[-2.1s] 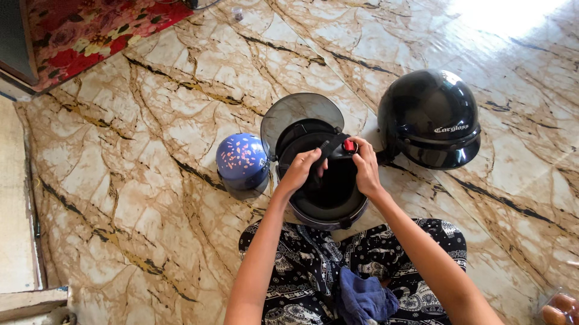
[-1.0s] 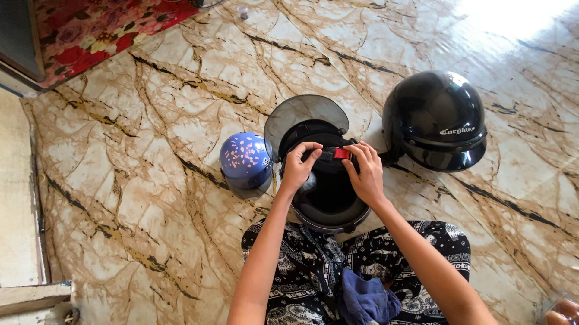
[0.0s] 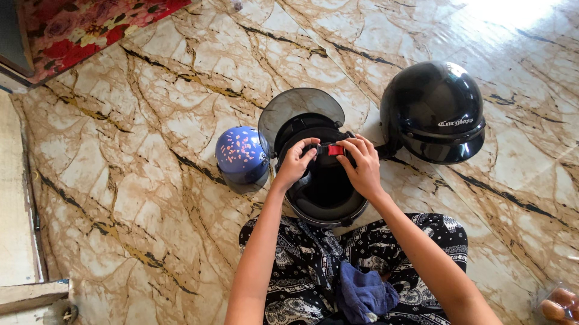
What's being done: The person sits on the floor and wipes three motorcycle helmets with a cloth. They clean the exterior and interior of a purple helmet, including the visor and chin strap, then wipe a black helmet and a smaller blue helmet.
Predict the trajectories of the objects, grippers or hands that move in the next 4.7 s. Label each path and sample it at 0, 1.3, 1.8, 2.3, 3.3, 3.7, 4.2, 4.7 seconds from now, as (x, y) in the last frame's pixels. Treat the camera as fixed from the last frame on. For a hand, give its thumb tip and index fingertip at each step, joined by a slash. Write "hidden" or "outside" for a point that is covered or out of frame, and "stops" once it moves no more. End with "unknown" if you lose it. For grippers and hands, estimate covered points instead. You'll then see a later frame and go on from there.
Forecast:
blue-purple cloth: (365, 292) (365, 292) (365, 292) (365, 292) (362, 293) (345, 169) (344, 163) (361, 292)
left hand: (316, 150)/(320, 143) (328, 163)/(326, 149) (323, 154)/(323, 154) (331, 181)/(315, 140) (317, 164)/(323, 149) (318, 158)/(324, 147) (316, 158)/(322, 147) (331, 177)/(334, 170)
right hand: (339, 156)/(341, 143) (344, 159)/(341, 144) (339, 163)/(336, 149) (329, 167)/(324, 151) (346, 298)/(341, 266) (349, 167)/(354, 144) (359, 137)/(355, 136) (372, 179)/(378, 170)

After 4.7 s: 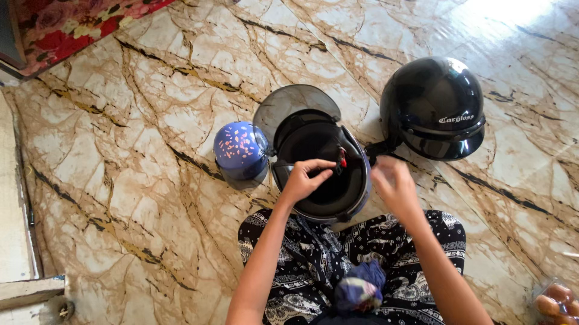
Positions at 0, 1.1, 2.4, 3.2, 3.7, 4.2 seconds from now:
purple helmet with visor: (317, 162) (331, 173) (321, 122) (318, 147) (314, 143) (317, 147)
blue-purple cloth: (360, 287) (360, 287) (360, 287) (360, 287) (342, 180) (318, 121)
left hand: (331, 174)/(334, 166) (300, 176)/(283, 168) (282, 139)/(270, 123) (297, 164)/(271, 155) (314, 173)/(274, 141) (313, 142)/(304, 125)
right hand: (371, 175)/(378, 167) (355, 180)/(373, 147) (358, 120)/(365, 92) (346, 236)/(339, 214) (361, 177)/(347, 167) (333, 141)/(336, 107)

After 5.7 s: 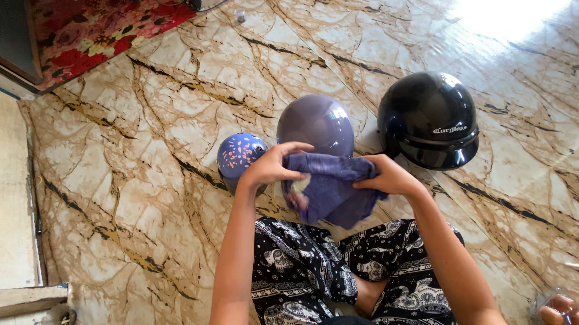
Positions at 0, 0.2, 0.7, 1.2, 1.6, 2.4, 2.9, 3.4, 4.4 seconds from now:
blue-purple cloth: (331, 186) (331, 167) (334, 158) (322, 172) (332, 144) (321, 101) (318, 106) (324, 153) (315, 171)
left hand: (303, 175)/(311, 150) (300, 159)/(302, 147) (316, 145)/(318, 135) (300, 159)/(314, 159) (320, 159)/(325, 137) (309, 108)/(308, 99) (311, 125)/(308, 114) (312, 176)/(293, 157) (318, 184)/(283, 155)
right hand: (354, 188)/(346, 167) (364, 173)/(358, 158) (336, 157)/(340, 133) (329, 180)/(323, 166) (336, 150)/(331, 140) (313, 114)/(311, 100) (314, 130)/(312, 111) (315, 179)/(315, 155) (307, 193)/(295, 175)

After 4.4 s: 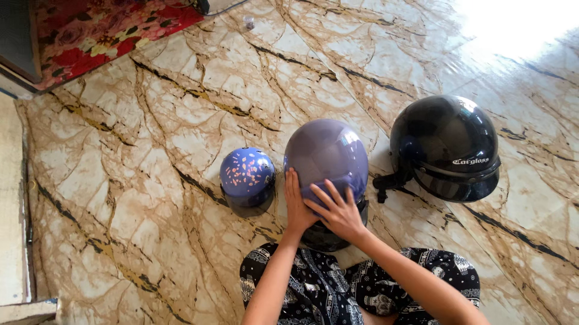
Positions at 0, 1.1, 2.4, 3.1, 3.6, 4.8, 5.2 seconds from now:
purple helmet with visor: (326, 176) (312, 157) (316, 163) stops
black Cargloss helmet: (444, 147) (444, 147) (428, 183) (415, 186) stops
blue-purple cloth: (329, 192) (348, 143) (407, 251) (421, 211) (451, 141) (439, 130) (400, 200)
left hand: (330, 203)/(294, 171) (316, 176)/(277, 143) (376, 212)/(391, 216) (360, 209)/(354, 207) (359, 212)/(362, 209) stops
right hand: (318, 211)/(307, 194) (344, 150)/(354, 138) (423, 229)/(409, 228) (406, 216)/(403, 196) (447, 138)/(453, 139) (428, 128)/(439, 128) (384, 204)/(374, 189)

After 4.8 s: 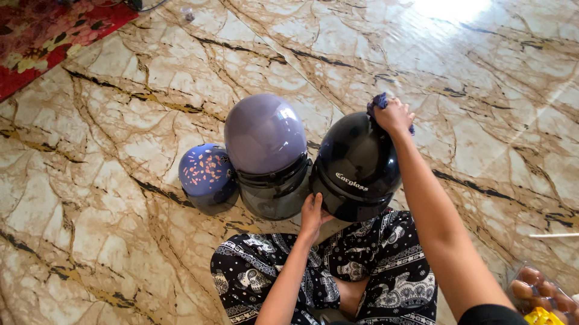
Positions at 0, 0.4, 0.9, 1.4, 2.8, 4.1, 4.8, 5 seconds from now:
purple helmet with visor: (268, 153) (268, 153) (268, 153) (274, 150) (268, 103) (269, 98) stops
black Cargloss helmet: (358, 166) (363, 165) (371, 154) (365, 155) (359, 160) stops
small blue patterned helmet: (208, 178) (208, 178) (208, 178) (208, 178) (208, 178) (261, 175) (268, 167) (268, 167)
blue-purple cloth: (384, 107) (351, 177) (399, 122) (396, 125) (385, 133) (386, 136) (361, 157) (341, 178)
left hand: (319, 194)/(321, 192) (319, 195)/(322, 194) (332, 168)/(334, 170) (297, 192)/(243, 194) (286, 154)/(248, 127) (252, 205)/(256, 164) (311, 164)/(308, 164) (305, 163)/(304, 162)
right hand: (373, 106)/(383, 104) (337, 183)/(326, 171) (390, 126)/(392, 113) (390, 128)/(392, 117) (381, 134)/(381, 122) (380, 136)/(380, 125) (347, 161)/(344, 148) (327, 178)/(317, 167)

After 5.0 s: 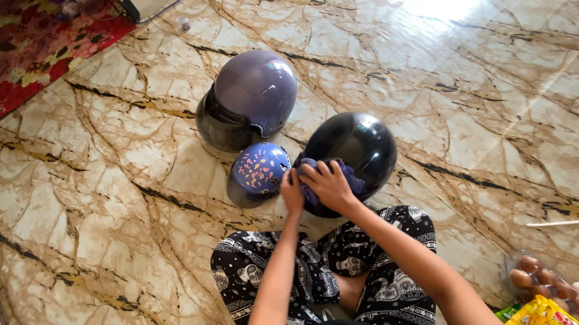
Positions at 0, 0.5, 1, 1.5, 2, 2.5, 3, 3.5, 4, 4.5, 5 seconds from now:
black Cargloss helmet: (346, 162) (332, 169) (329, 169) (329, 171) (330, 173) (329, 171) (328, 172) (327, 170) (325, 167) (308, 178) (305, 180)
small blue patterned helmet: (259, 173) (259, 173) (255, 177) (257, 177) (225, 115) (239, 74) (241, 78) (238, 72) stops
blue-purple cloth: (327, 181) (361, 130) (320, 167) (321, 168) (322, 171) (322, 170) (321, 171) (319, 169) (312, 167) (302, 165) (343, 139)
left hand: (294, 167)/(294, 167) (282, 165)/(281, 168) (244, 187)/(218, 193) (241, 185)/(235, 195) (201, 139)/(206, 141) (215, 92)/(222, 103) (219, 95)/(214, 114) (227, 125)/(220, 131) (271, 185)/(282, 186) (253, 195)/(265, 207) (254, 196)/(257, 196)
right hand: (313, 181)/(303, 171) (347, 126)/(353, 124) (307, 165)/(304, 155) (305, 169)/(302, 158) (308, 171)/(304, 160) (306, 172)/(303, 161) (305, 174)/(302, 162) (303, 170)/(300, 159) (292, 172)/(290, 161) (296, 161)/(293, 153) (335, 140)/(340, 136)

